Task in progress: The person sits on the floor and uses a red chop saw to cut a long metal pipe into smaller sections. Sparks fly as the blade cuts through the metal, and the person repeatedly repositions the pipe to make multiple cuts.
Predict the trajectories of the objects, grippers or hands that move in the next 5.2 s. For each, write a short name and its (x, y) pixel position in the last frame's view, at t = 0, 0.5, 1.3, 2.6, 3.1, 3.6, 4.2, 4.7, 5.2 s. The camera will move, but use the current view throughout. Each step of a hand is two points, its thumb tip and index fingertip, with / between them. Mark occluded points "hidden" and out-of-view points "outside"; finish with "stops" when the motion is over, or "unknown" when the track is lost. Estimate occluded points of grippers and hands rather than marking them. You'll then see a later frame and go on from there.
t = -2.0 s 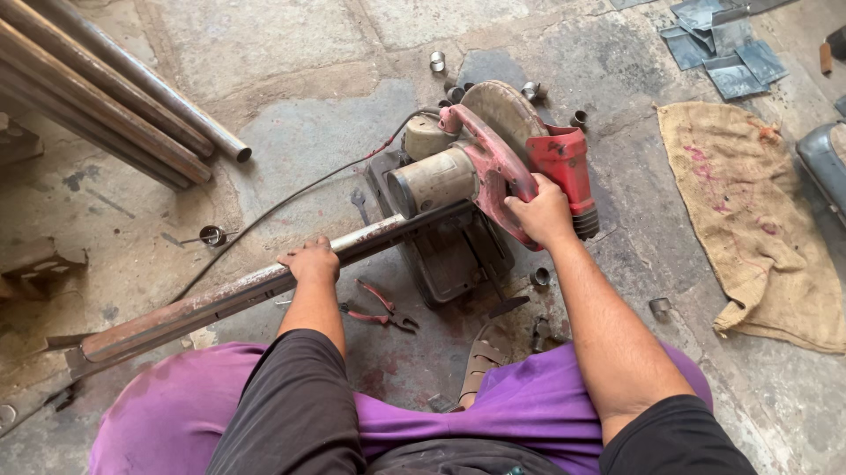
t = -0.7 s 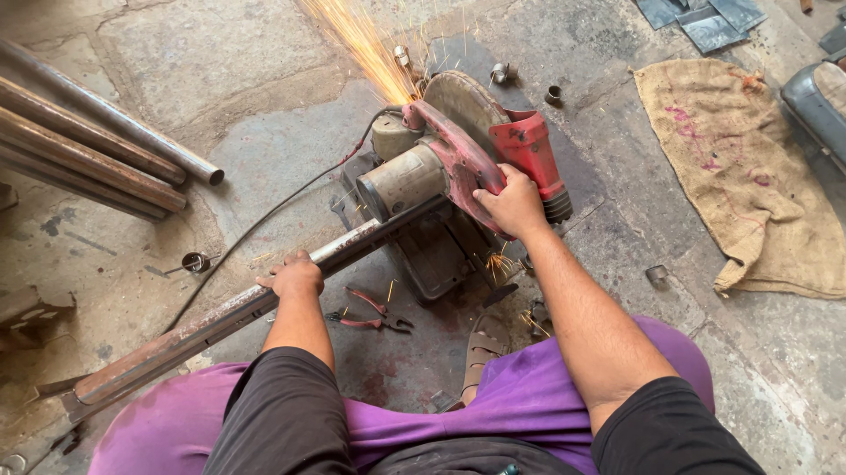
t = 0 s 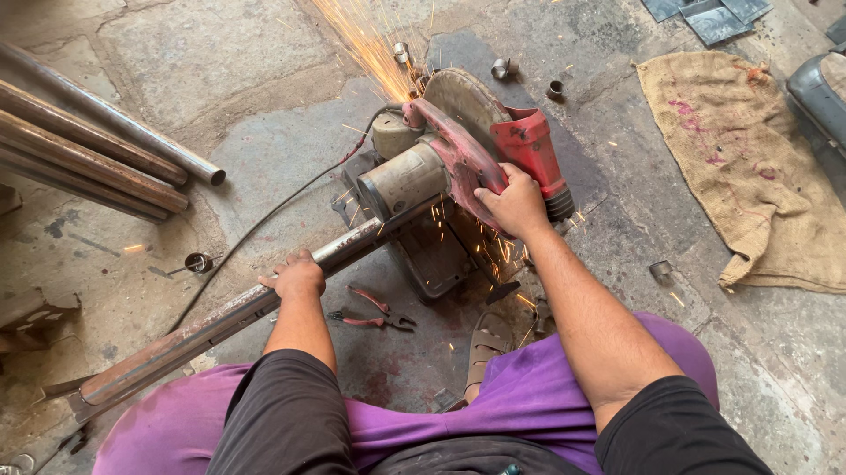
red chop saw: (456, 160) (457, 161) (457, 164) (459, 167) (460, 169) (460, 171) (459, 174) (458, 174) (461, 134)
right hand: (478, 191)/(489, 175) (478, 193)/(490, 178) (478, 196)/(490, 179) (479, 206)/(491, 183) (480, 208)/(493, 186) (481, 210)/(493, 191) (480, 214)/(494, 194) (480, 214)/(494, 194) (475, 158)/(490, 135)

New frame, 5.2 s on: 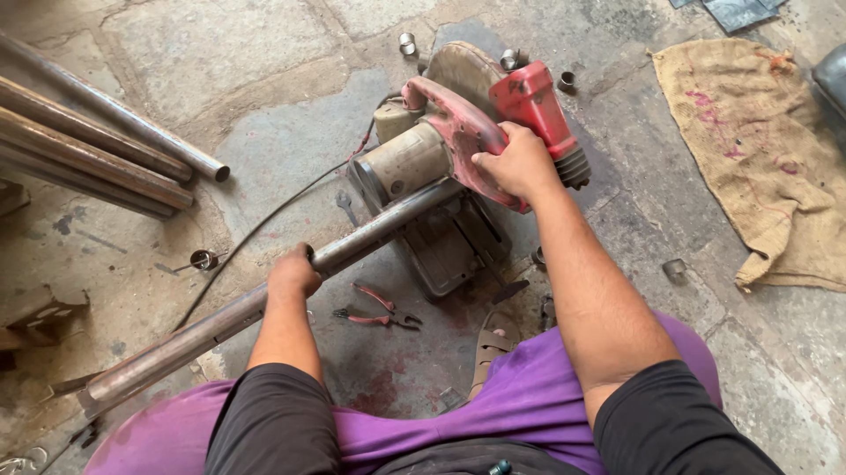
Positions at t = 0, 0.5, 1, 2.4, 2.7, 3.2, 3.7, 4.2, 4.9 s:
red chop saw: (463, 135) (462, 135) (459, 134) (463, 151) (463, 152) (462, 152) (464, 153) (462, 156) (462, 160)
right hand: (477, 160)/(494, 135) (477, 160)/(490, 144) (476, 161)/(488, 148) (482, 181)/(495, 166) (483, 183)/(495, 167) (483, 184)/(495, 167) (484, 184)/(495, 167) (483, 188)/(495, 170) (482, 191)/(494, 173)

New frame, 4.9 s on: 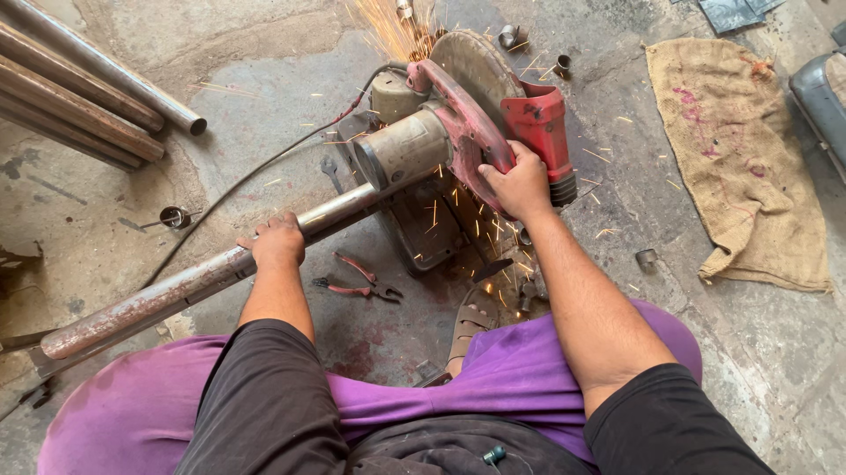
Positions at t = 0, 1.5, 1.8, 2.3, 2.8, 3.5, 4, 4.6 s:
long metal pipe: (256, 252) (268, 246) (271, 245) (272, 250) (275, 245) (269, 248) (266, 251) (271, 246)
red chop saw: (463, 133) (464, 77) (464, 63) (462, 67) (460, 74) (463, 99) (466, 124) (467, 127)
left hand: (285, 244)/(288, 216) (288, 245)/(292, 217) (290, 244)/(296, 219) (306, 249)/(302, 221) (314, 241)/(307, 216) stops
right hand: (481, 168)/(494, 150) (467, 75)/(479, 73) (461, 50)/(474, 49) (463, 54)/(472, 53) (463, 67)/(471, 63) (475, 116)/(491, 106) (482, 153)/(497, 141) (482, 156)/(500, 138)

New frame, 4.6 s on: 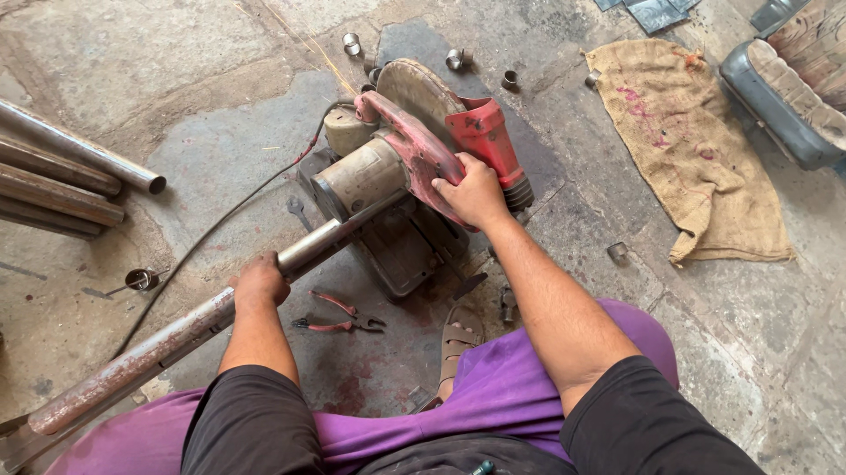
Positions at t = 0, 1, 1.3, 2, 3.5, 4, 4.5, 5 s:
right hand: (435, 182)/(450, 162) (435, 184)/(449, 167) (434, 185)/(449, 168) (435, 186)/(448, 170) (439, 192)/(450, 177) (438, 194)/(450, 178) stops

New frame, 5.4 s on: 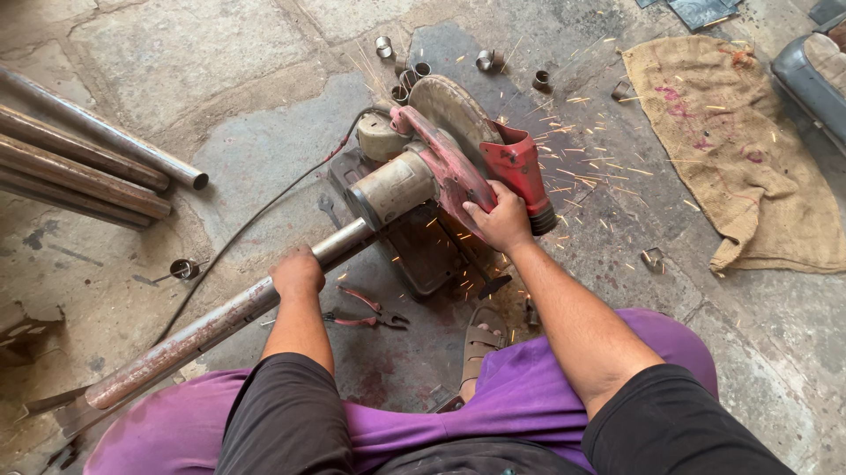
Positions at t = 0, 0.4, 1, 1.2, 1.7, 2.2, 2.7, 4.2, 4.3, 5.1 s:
red chop saw: (447, 170) (448, 171) (448, 174) (447, 175) (447, 176) (445, 144) (443, 142) (441, 144) (441, 146) (443, 153)
right hand: (466, 204)/(477, 187) (466, 207)/(478, 188) (467, 210)/(480, 192) (466, 212)/(480, 193) (465, 211)/(481, 189) (458, 166)/(474, 144) (455, 163)/(470, 150) (457, 167)/(471, 159) (457, 169)/(471, 160) (459, 181)/(473, 168)

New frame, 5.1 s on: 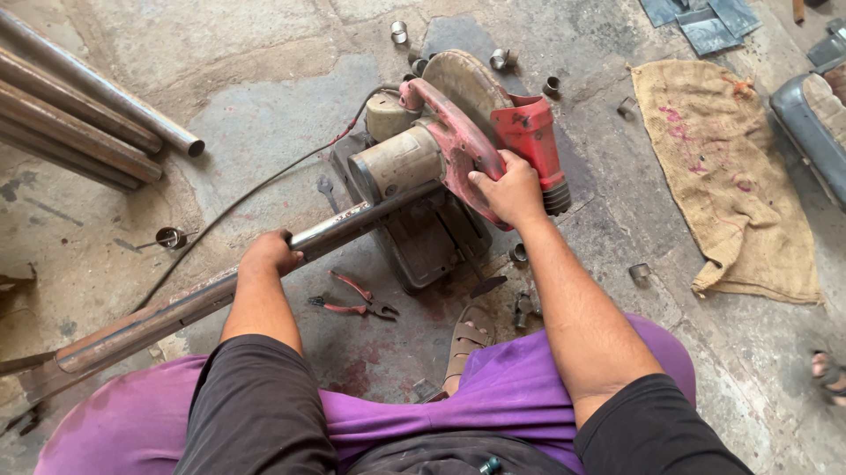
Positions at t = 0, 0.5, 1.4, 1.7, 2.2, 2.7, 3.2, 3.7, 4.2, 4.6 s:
red chop saw: (457, 144) (460, 147) (462, 148) (461, 149) (461, 150) (461, 152) (460, 154) (460, 157) (456, 162) (456, 129)
right hand: (471, 174)/(486, 162) (473, 176)/(488, 164) (474, 178)/(489, 166) (474, 178)/(490, 165) (474, 180)/(490, 169) (475, 183)/(489, 170) (474, 185)/(489, 173) (475, 192)/(488, 178) (473, 200)/(486, 184) (470, 153)/(486, 141)

